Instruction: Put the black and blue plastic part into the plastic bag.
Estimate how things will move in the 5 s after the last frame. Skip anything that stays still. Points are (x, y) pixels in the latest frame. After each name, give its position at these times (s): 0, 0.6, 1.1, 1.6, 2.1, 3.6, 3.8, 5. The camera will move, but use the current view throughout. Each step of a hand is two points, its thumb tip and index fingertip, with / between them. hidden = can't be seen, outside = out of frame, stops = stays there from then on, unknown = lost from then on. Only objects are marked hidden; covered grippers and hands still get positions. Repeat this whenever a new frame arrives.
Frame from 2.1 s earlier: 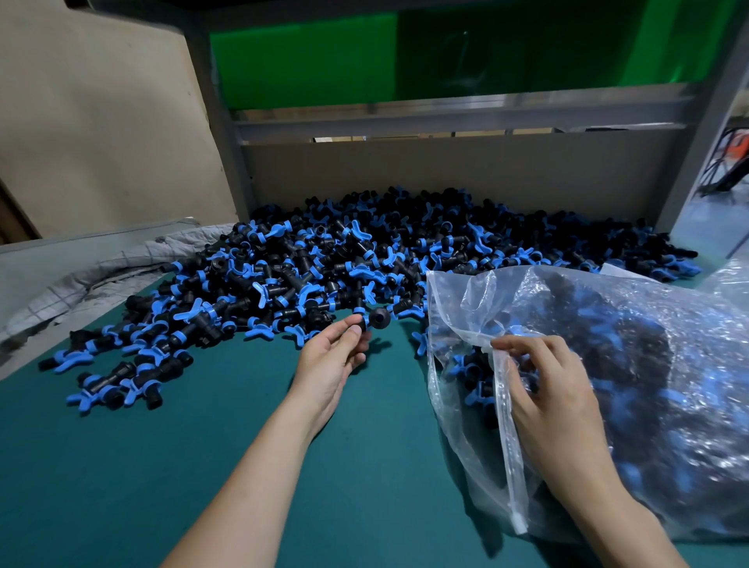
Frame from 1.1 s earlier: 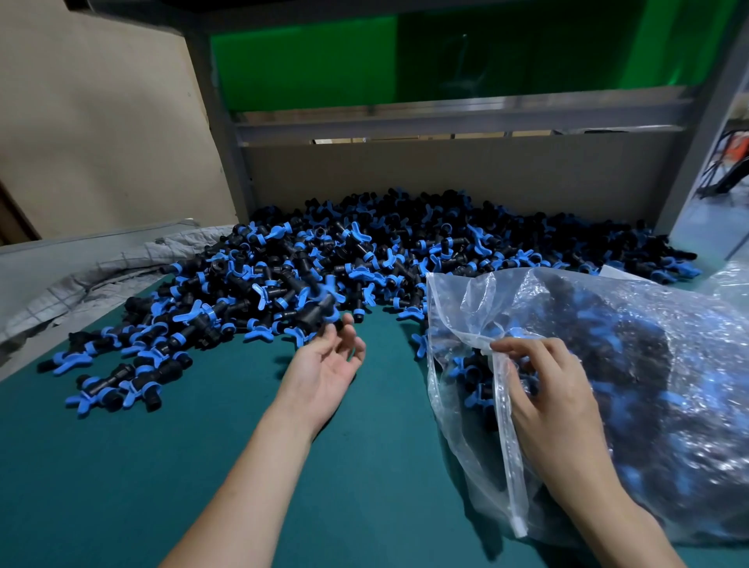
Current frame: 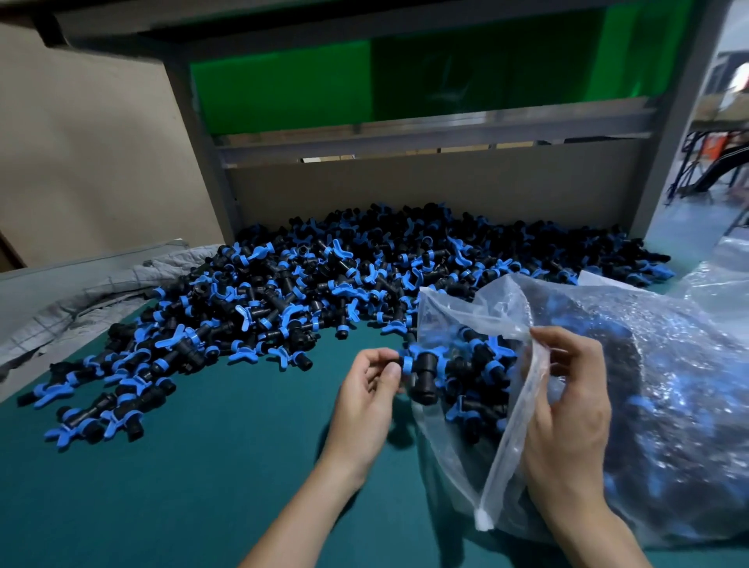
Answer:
clear plastic zip bag: (594, 408) (602, 407) (581, 412) (572, 410) (572, 411) (565, 407) stops
black and blue plastic valve: (288, 356) (288, 356) (288, 356) (292, 350) (317, 325) (266, 331) (333, 319) hidden
left hand: (397, 368)/(401, 360) (452, 321)/(462, 332) (311, 345)/(280, 340) (278, 345)/(273, 339) (289, 331)/(292, 329) (287, 344)/(294, 348) (321, 328)/(339, 339) (334, 353)/(337, 336)
right hand: (529, 348)/(535, 331) (494, 373)/(487, 347) (481, 369)/(470, 362) (478, 374)/(469, 364) (477, 374)/(469, 364) (473, 375)/(466, 364) (474, 372)/(468, 360) (477, 386)/(468, 366)

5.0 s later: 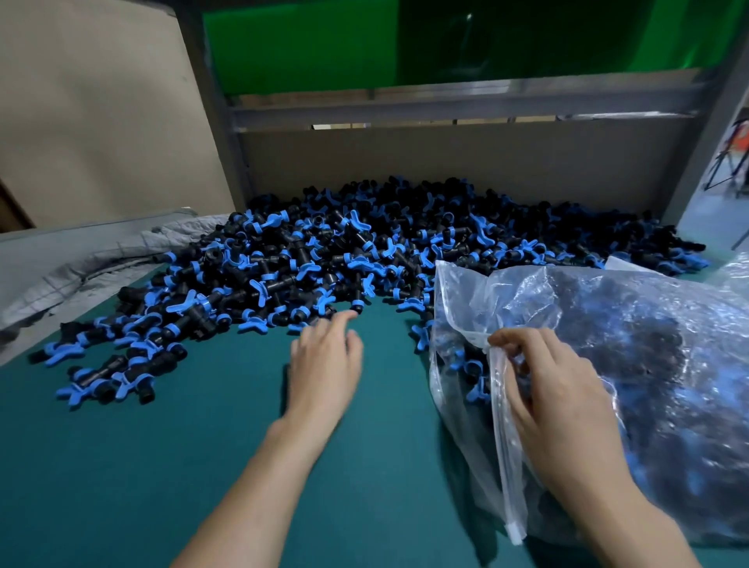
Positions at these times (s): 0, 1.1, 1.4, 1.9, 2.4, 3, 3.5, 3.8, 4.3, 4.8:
clear plastic zip bag: (603, 398) (603, 386) (595, 385) (599, 388) (597, 388) (602, 389) (613, 388) (626, 387) (616, 388) (604, 385)
black and blue plastic valve: hidden (354, 308) (360, 312) (326, 333) (392, 318) (399, 321) (456, 358) (501, 316) hidden hidden
left hand: (350, 328)/(353, 311) (324, 318)/(338, 314) (327, 311)/(341, 318) (336, 330)/(334, 327) (360, 332)/(367, 322) (366, 328)/(379, 317) (417, 341)/(432, 339) (463, 304)/(471, 305) (437, 303)/(441, 307) (319, 326)/(302, 327)
right hand: (505, 368)/(497, 348) (502, 300)/(493, 298) (516, 308)/(507, 303) (515, 311)/(512, 305) (515, 312)/(510, 308) (515, 311)/(511, 306) (546, 292)/(550, 286) (575, 293)/(592, 269) (510, 312)/(505, 303) (518, 311)/(517, 303)

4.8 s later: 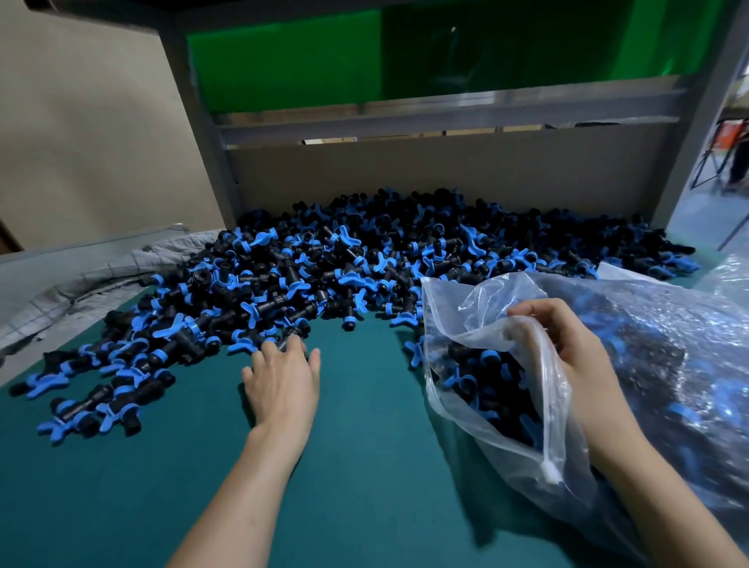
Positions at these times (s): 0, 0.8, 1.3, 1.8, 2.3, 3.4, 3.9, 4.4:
black and blue plastic valve: (284, 338) (360, 327) (366, 331) (290, 316) (276, 323) hidden hidden hidden
black and blue plastic valve: hidden hidden hidden hidden hidden (295, 327) (295, 327) (312, 325)
left hand: (311, 347)/(294, 347) (324, 332)/(332, 325) (330, 333)/(339, 327) (294, 339)/(306, 340) (303, 348)/(309, 335) (503, 318)/(496, 350) (329, 334)/(313, 319) (289, 331)/(294, 328)
right hand: (510, 328)/(508, 320) (510, 326)/(508, 322) (513, 324)/(508, 322) (513, 323)/(508, 322) (512, 326)/(508, 323) (519, 333)/(524, 308) (509, 328)/(507, 327) (509, 330)/(507, 327)

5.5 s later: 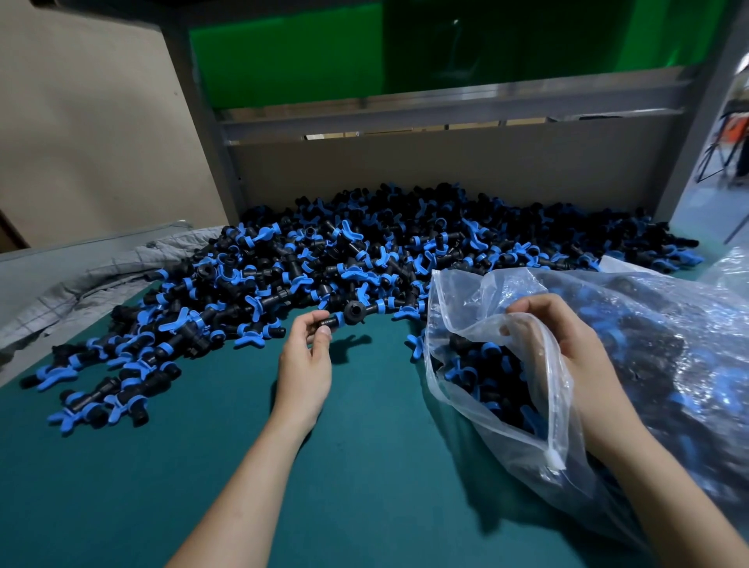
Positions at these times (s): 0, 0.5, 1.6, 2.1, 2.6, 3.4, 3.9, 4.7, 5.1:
clear plastic zip bag: (602, 398) (600, 399) (608, 399) (617, 398) (614, 400) (613, 400) (601, 398) stops
black and blue plastic valve: (352, 313) (283, 312) (488, 353) hidden hidden hidden hidden hidden hidden
black and blue plastic valve: (357, 305) (357, 305) (357, 305) (357, 305) (357, 305) (343, 300) (349, 338) (301, 311) (295, 310)
left hand: (322, 326)/(331, 317) (290, 335)/(296, 327) (447, 346)/(453, 352) (497, 306)/(505, 310) (423, 299)/(439, 295) (317, 314)/(322, 332) (322, 328)/(330, 324) (303, 332)/(310, 330) (302, 334)/(312, 331)
right hand: (509, 327)/(506, 319) (507, 328)/(506, 319) (558, 298)/(577, 281) (541, 320)/(545, 294) (509, 328)/(514, 310) (515, 319)/(514, 315) (511, 324)/(510, 316) stops

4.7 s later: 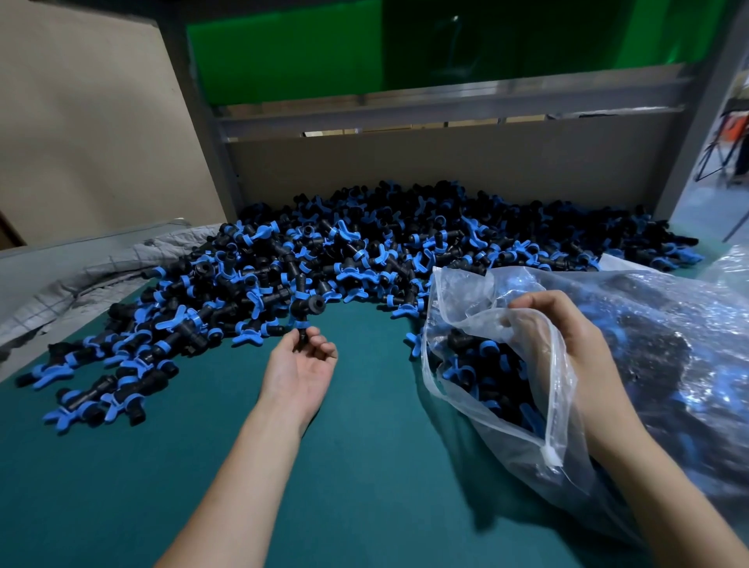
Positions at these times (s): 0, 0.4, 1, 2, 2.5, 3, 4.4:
clear plastic zip bag: (600, 396) (600, 396) (600, 397) (614, 398) (620, 396) (604, 401) (595, 400)
black and blue plastic valve: (300, 309) (294, 308) (294, 305) (500, 317) hidden hidden hidden
black and blue plastic valve: (341, 294) (341, 294) (341, 294) (341, 294) (341, 294) (341, 294) (359, 330)
left hand: (302, 330)/(309, 328) (301, 332)/(311, 329) (305, 330)/(315, 328) (463, 326)/(463, 317) (534, 347)/(541, 353) (488, 365)/(500, 331) (326, 339)/(336, 334)
right hand: (510, 323)/(509, 316) (511, 321)/(509, 315) (510, 325)/(508, 317) (551, 308)/(565, 284) (549, 307)/(549, 285) (492, 340)/(481, 327) (499, 341)/(497, 324)

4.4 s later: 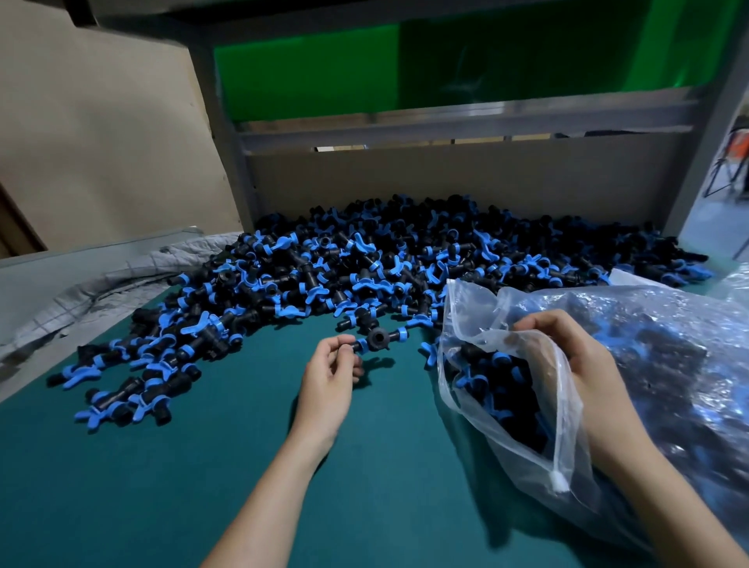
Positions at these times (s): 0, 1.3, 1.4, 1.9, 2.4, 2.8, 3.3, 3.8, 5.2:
clear plastic zip bag: (609, 410) (603, 413) (604, 413) (626, 410) (634, 414) (635, 418) stops
black and blue plastic valve: (378, 340) (293, 338) (308, 331) (490, 350) hidden hidden hidden hidden hidden
black and blue plastic valve: (359, 317) (359, 317) (359, 317) (359, 317) (359, 317) (359, 317) (361, 321) (369, 338) (295, 329)
left hand: (345, 347)/(354, 342) (313, 360)/(320, 350) (321, 353)/(328, 343) (454, 352)/(463, 343) (540, 344)/(556, 352) (380, 347)/(375, 334) (344, 328)/(340, 317) (337, 339)/(348, 345) (321, 352)/(324, 338)
right hand: (514, 352)/(513, 336) (512, 353)/(512, 341) (515, 352)/(514, 339) (556, 330)/(572, 310) (532, 343)/(539, 325) (531, 354)/(526, 336) (553, 337)/(537, 297) (526, 358)/(503, 314) (518, 358)/(498, 323)

